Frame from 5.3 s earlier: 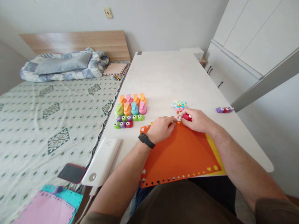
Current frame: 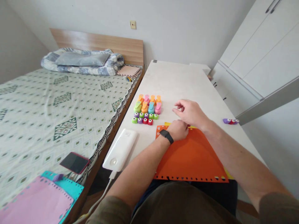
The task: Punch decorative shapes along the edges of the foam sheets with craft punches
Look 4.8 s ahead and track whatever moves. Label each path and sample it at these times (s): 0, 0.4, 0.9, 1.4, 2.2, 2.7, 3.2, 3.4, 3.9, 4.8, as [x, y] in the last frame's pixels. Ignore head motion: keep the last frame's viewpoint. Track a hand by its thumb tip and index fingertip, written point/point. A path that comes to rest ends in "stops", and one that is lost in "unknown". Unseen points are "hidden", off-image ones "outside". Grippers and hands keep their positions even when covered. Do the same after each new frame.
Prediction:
small purple craft punch: [226, 121] [226, 121] [226, 120] [207, 119] [201, 123] [200, 123] [197, 127] stops
right hand: [173, 110]/[175, 107] [227, 111]/[228, 110] [227, 120]/[227, 120] [208, 123]/[210, 119] [202, 129]/[197, 121] [200, 128]/[195, 120] [199, 133]/[192, 125] [198, 132]/[192, 125] [197, 132]/[193, 127] [196, 132]/[193, 128]

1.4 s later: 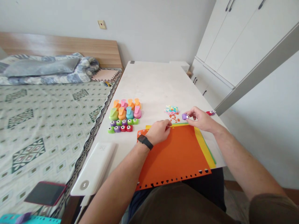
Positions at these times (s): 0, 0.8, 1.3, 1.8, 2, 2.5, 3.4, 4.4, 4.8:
small purple craft punch: [185, 116] [181, 120] [180, 121] [178, 126] stops
left hand: [168, 129]/[171, 127] [169, 127]/[172, 126] [169, 127]/[172, 125] [168, 127]/[172, 125] [168, 127]/[172, 125] [168, 127]/[172, 125] [180, 134]/[175, 123] stops
right hand: [187, 120]/[188, 116] [181, 127]/[177, 119] [180, 127]/[175, 119] [179, 131]/[173, 124] [179, 131]/[172, 124] [178, 131]/[174, 127] stops

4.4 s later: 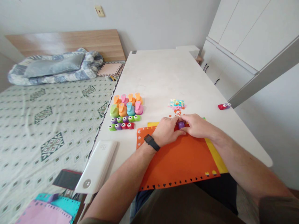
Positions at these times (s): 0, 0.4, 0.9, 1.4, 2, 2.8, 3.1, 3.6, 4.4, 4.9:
small purple craft punch: [181, 124] [182, 124] [182, 124] [181, 124] [182, 124] [182, 123] [183, 123] [184, 115] [186, 111] [187, 111]
left hand: [186, 132]/[182, 124] [186, 132]/[182, 124] [186, 132]/[182, 122] [186, 132]/[181, 124] [185, 131]/[181, 123] [185, 133]/[182, 120] [182, 131]/[179, 122] [176, 127]/[176, 124] [175, 127]/[175, 123] [174, 133]/[174, 129]
right hand: [182, 130]/[180, 126] [182, 130]/[180, 126] [182, 129]/[179, 125] [183, 129]/[180, 126] [182, 129]/[179, 125] [183, 129]/[179, 125] [183, 128]/[179, 123] [184, 120]/[181, 115] [188, 108]/[184, 111] [189, 106]/[186, 113]

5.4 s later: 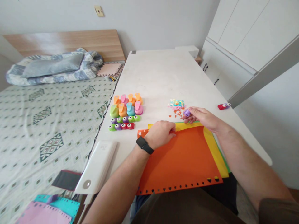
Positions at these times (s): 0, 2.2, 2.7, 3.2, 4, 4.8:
small purple craft punch: [187, 113] [138, 126] stops
small red craft punch: [221, 107] [221, 107] [221, 107] [221, 107] [221, 107] [187, 114]
right hand: [188, 108]/[184, 115] [135, 127]/[136, 125] [131, 130]/[134, 124] [155, 114]/[158, 109] [222, 107]/[224, 106] [189, 119]/[182, 111]

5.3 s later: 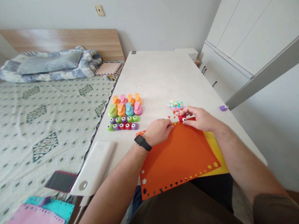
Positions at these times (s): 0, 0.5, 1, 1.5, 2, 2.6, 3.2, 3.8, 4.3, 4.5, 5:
left hand: [173, 126]/[170, 129] [173, 127]/[171, 129] [173, 127]/[170, 129] [173, 127]/[170, 130] [173, 127]/[169, 130] [173, 126]/[169, 129] [173, 126]/[170, 129] [172, 126]/[170, 129] [173, 126]/[170, 129] [177, 128]/[172, 125] [189, 131]/[182, 121]
right hand: [184, 123]/[181, 117] [185, 125]/[179, 116] [185, 125]/[180, 116] [185, 125]/[180, 116] [184, 125]/[179, 117] [185, 127]/[180, 120] [184, 127]/[179, 121] stops

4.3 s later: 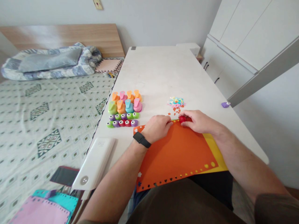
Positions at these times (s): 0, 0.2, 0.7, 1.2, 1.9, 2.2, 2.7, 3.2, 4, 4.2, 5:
left hand: [172, 123]/[169, 126] [177, 125]/[171, 122] [188, 128]/[182, 118] [187, 127]/[183, 120] [186, 127]/[181, 122] [186, 127]/[182, 120] [184, 126]/[182, 120] [184, 126]/[181, 121] [184, 126]/[183, 118] [184, 127]/[182, 116] [175, 122]/[176, 120]

